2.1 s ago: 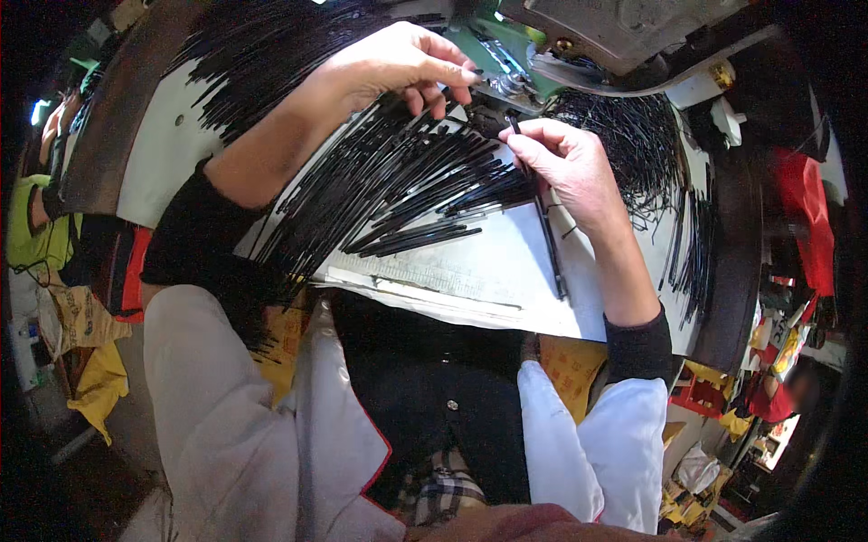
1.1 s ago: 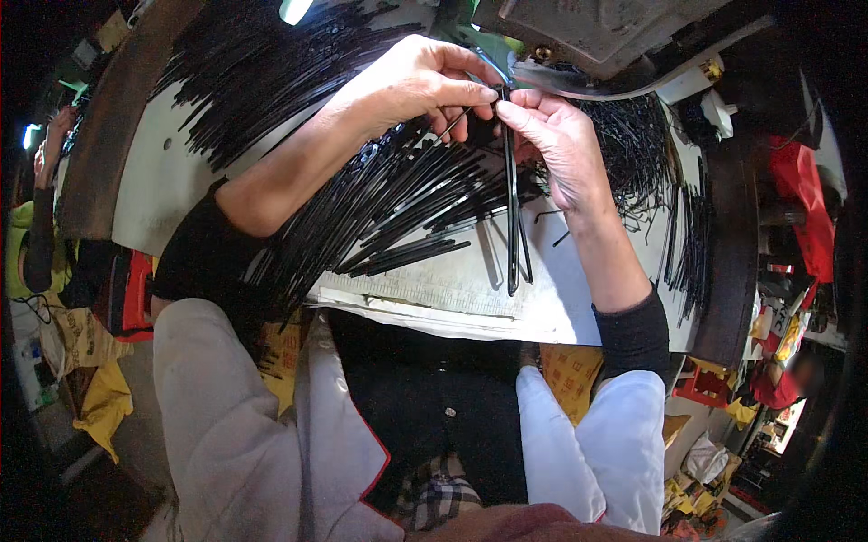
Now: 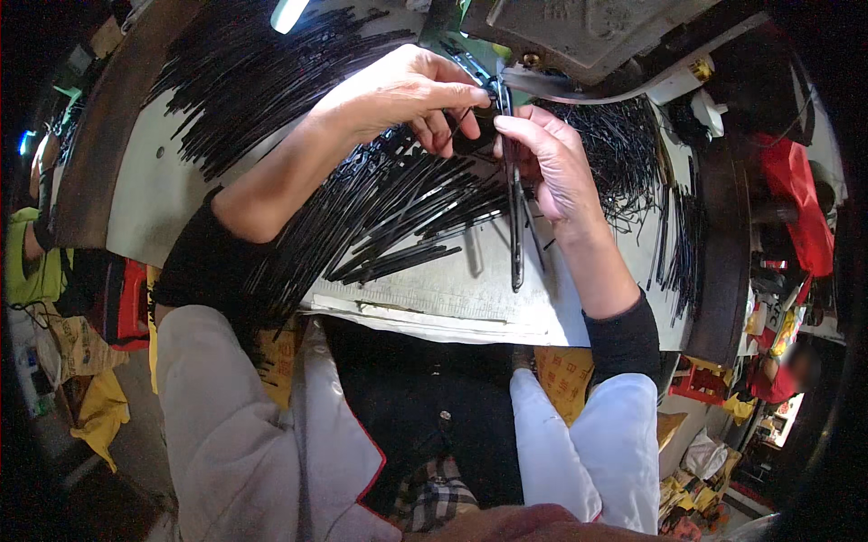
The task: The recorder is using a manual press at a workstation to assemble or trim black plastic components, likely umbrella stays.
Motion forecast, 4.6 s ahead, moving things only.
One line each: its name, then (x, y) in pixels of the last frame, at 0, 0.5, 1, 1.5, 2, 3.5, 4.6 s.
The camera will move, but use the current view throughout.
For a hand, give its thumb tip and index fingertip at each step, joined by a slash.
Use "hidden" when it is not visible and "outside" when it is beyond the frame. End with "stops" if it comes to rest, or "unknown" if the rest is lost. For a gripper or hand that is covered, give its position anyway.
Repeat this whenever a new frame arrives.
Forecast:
folded black umbrella rib assembly: (515, 194) (501, 198) (495, 202) (565, 206) hidden hidden hidden
thin black wire rib: (445, 146) (436, 193) (420, 195) (565, 206) hidden hidden hidden
short hooked black wire: hidden hidden hidden hidden hidden (561, 154) (502, 136)
left hand: (492, 95)/(477, 112) (497, 95)/(478, 121) (485, 101)/(467, 122) (480, 127)/(455, 136) (475, 194)/(461, 168) (490, 164)/(486, 156) (476, 116)/(476, 116)
right hand: (503, 118)/(499, 122) (500, 106)/(498, 110) (495, 106)/(491, 122) (572, 131)/(550, 143) (635, 189)/(643, 170) (555, 165)/(545, 152) (503, 140)/(486, 137)

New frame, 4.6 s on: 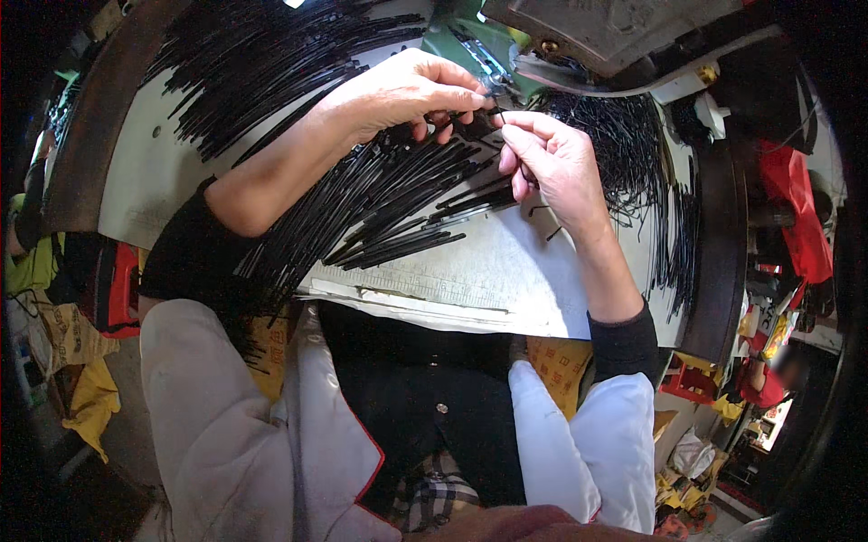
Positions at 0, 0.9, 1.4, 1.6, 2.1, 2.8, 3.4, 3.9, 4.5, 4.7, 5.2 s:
short hooked black wire: (510, 125) (521, 110) (514, 108) (535, 115) (546, 114) (542, 119) (480, 134) (501, 120) (508, 119) stops
short black umbrella strut: (441, 122) (450, 103) (465, 97) (485, 125) (536, 147) (536, 164) (521, 195) (532, 194) (535, 195) stops
long black hinged umbrella rib: hidden hidden hidden hidden hidden hidden (369, 140) (392, 140) (402, 141) stops
left hand: (485, 103)/(483, 104) (492, 82)/(490, 96) (483, 81)/(480, 94) (503, 84)/(497, 101) (399, 70)/(393, 64) (373, 91)/(360, 79) (445, 91)/(433, 91) (483, 90)/(467, 92) (485, 89)/(473, 95) stops
right hand: (510, 129)/(493, 125) (520, 106)/(506, 107) (513, 107)/(498, 103) (537, 113)/(523, 106) (570, 101)/(554, 95) (562, 104)/(545, 99) (489, 126)/(477, 126) (501, 120)/(489, 115) (509, 118)/(496, 113) stops

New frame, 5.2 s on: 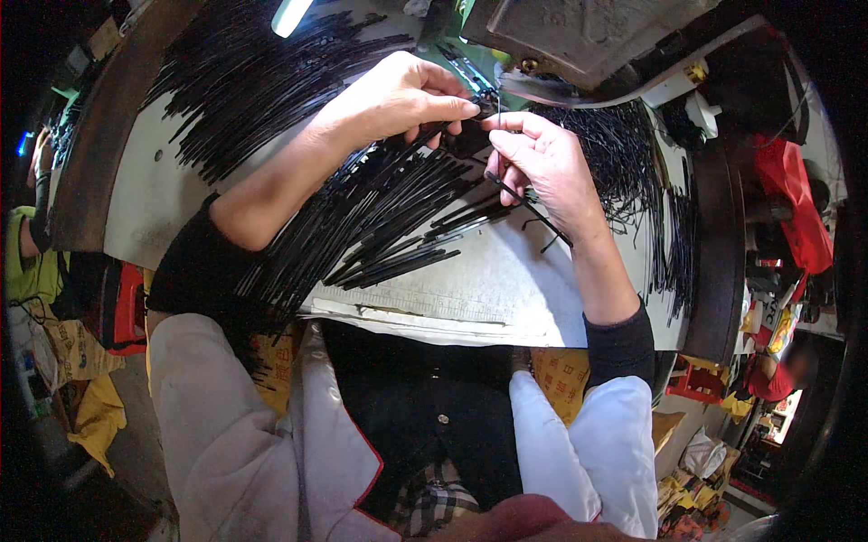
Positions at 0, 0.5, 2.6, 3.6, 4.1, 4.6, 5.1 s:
short black umbrella strut: (530, 209) (533, 209) hidden hidden hidden hidden (519, 252)
long black hinged umbrella rib: (396, 160) (397, 159) (482, 92) (504, 169) (512, 192) (501, 200) (498, 210)
left hand: (474, 111)/(467, 109) (477, 109)/(468, 114) (462, 84)/(453, 102) (462, 147)/(442, 160) (337, 145)/(329, 145) (334, 174)/(325, 160) (417, 104)/(408, 104)
right hand: (498, 134)/(486, 132) (503, 134)/(487, 131) (556, 110)/(543, 107) (481, 164)/(484, 142) (497, 172)/(488, 158) (481, 175)/(470, 167) (485, 179)/(476, 155)

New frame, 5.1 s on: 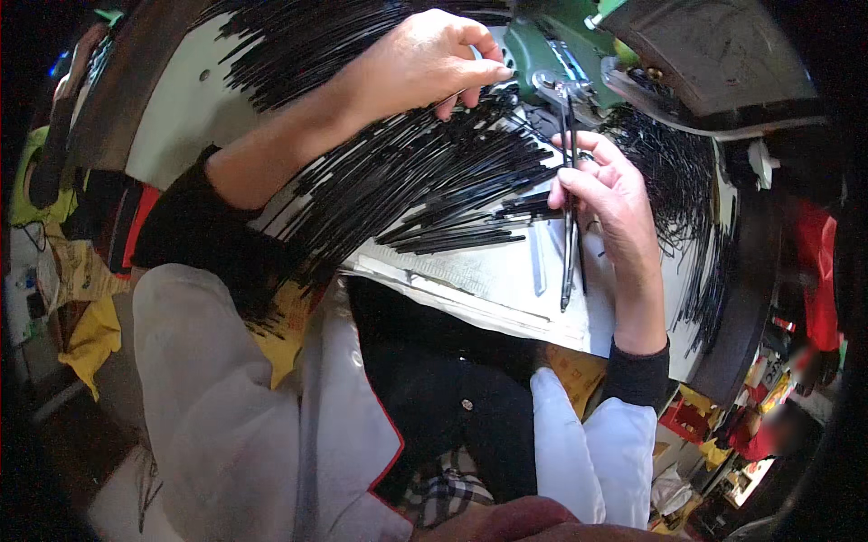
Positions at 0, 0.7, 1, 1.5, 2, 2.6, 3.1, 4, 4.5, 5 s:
short black umbrella strut: (580, 251) (579, 251) (578, 247) (577, 245) (577, 248) (579, 247) (567, 240) (565, 243) (550, 235) (535, 228)
long black hinged umbrella rib: (568, 203) (568, 198) (569, 192) (573, 187) (571, 189) (575, 195) (559, 191) (555, 192) (557, 183) (501, 166)
thin black wire rib: hidden hidden hidden hidden hidden (520, 144) (506, 154) (505, 155) hidden hidden
left hand: (510, 74)/(496, 71) (552, 87)/(560, 80) (559, 82)/(565, 77) (581, 81)/(581, 77) (581, 81)/(569, 81) (586, 88)/(569, 101) (585, 90)/(563, 114) (584, 90)/(559, 116) (570, 85)/(549, 99) (522, 49)/(522, 54)
right hand: (564, 169)/(556, 141) (569, 163)/(560, 135) (570, 161)/(561, 135) (581, 151)/(572, 122) (582, 146)/(569, 128) (586, 136)/(577, 136) (583, 121)/(575, 122) (580, 121)/(572, 124) (555, 114)/(546, 119) (562, 118)/(552, 121)

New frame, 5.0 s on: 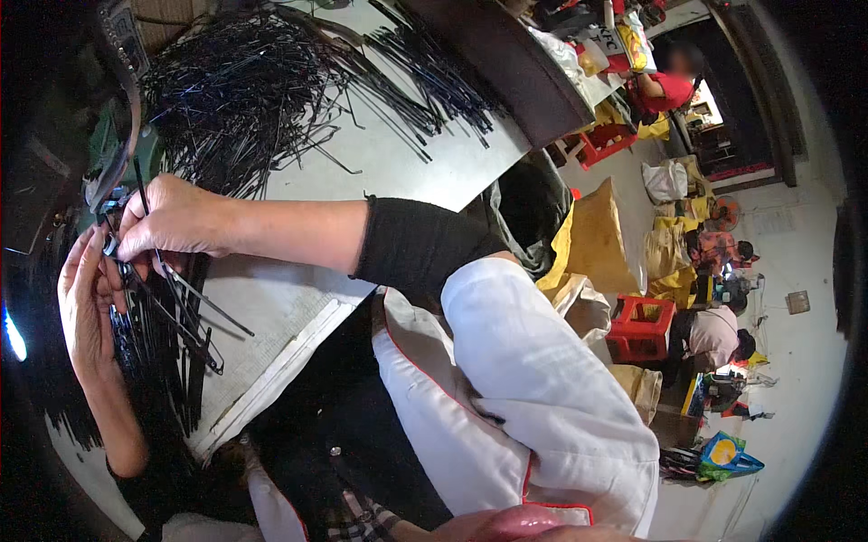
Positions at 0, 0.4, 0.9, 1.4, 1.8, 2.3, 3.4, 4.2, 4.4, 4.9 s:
short black umbrella strut: (214, 306) (220, 304) (224, 297) (232, 305) (226, 297) (223, 299) (204, 308) (215, 290) (220, 273) hidden
long black hinged umbrella rib: (165, 305) (171, 302) (173, 296) (191, 290) (186, 282) (182, 287) (153, 303) (160, 292) (172, 285) (173, 276)
thin black wire rib: hidden hidden hidden hidden (160, 336) (158, 331) hidden hidden (167, 345) (177, 291)
left hand: (91, 238)/(101, 227) (97, 239)/(105, 223) (97, 236)/(107, 217) (116, 227)/(134, 224) (109, 222)/(128, 234) (111, 222)/(132, 245) (93, 236)/(103, 232) (95, 234)/(109, 233) (86, 231)/(100, 228) (83, 244)/(94, 237)
right hand: (125, 254)/(132, 255) (127, 262)/(134, 263) (128, 254)/(137, 257) (137, 246)/(144, 248) (133, 237)/(139, 240) (131, 238)/(138, 237) (117, 259)/(127, 263) (120, 250)/(126, 252) (118, 257)/(126, 256) (121, 271)/(130, 287)

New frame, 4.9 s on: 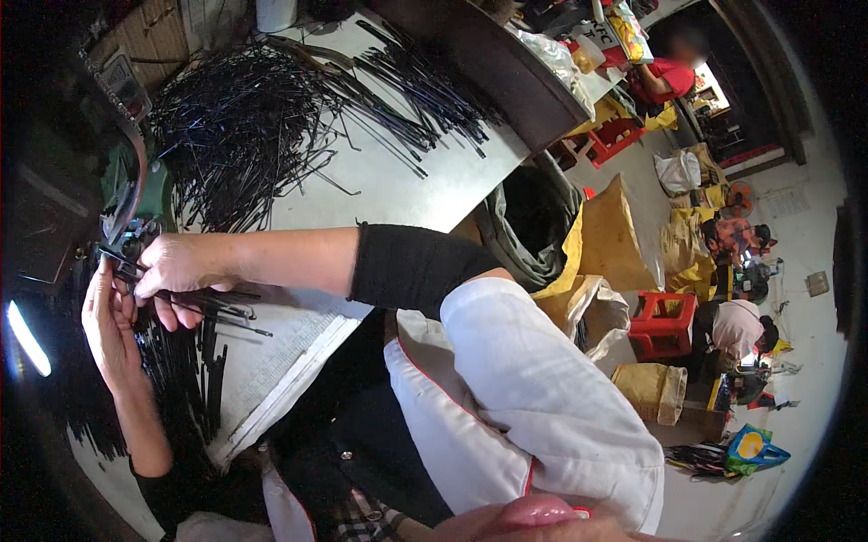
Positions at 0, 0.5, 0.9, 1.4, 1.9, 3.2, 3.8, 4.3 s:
long black hinged umbrella rib: (190, 298) (188, 289) (194, 304) (195, 308) (189, 315) (229, 289) (444, 100) hidden
thin black wire rib: (194, 312) (188, 293) (194, 305) (195, 309) (189, 316) (230, 290) (444, 100) hidden
left hand: (103, 272)/(112, 265) (94, 265)/(111, 259) (97, 264)/(126, 262) (101, 269)/(127, 262) (94, 279)/(112, 262) (98, 275)/(144, 257) (109, 268)/(138, 258) (111, 271)/(137, 265)
right hand: (141, 296)/(149, 310) (139, 292)/(142, 310) (144, 316)/(150, 337) (144, 321)/(151, 344) (141, 329)/(150, 354) (195, 300)/(202, 318) (423, 85)/(430, 63) (420, 96)/(413, 79)

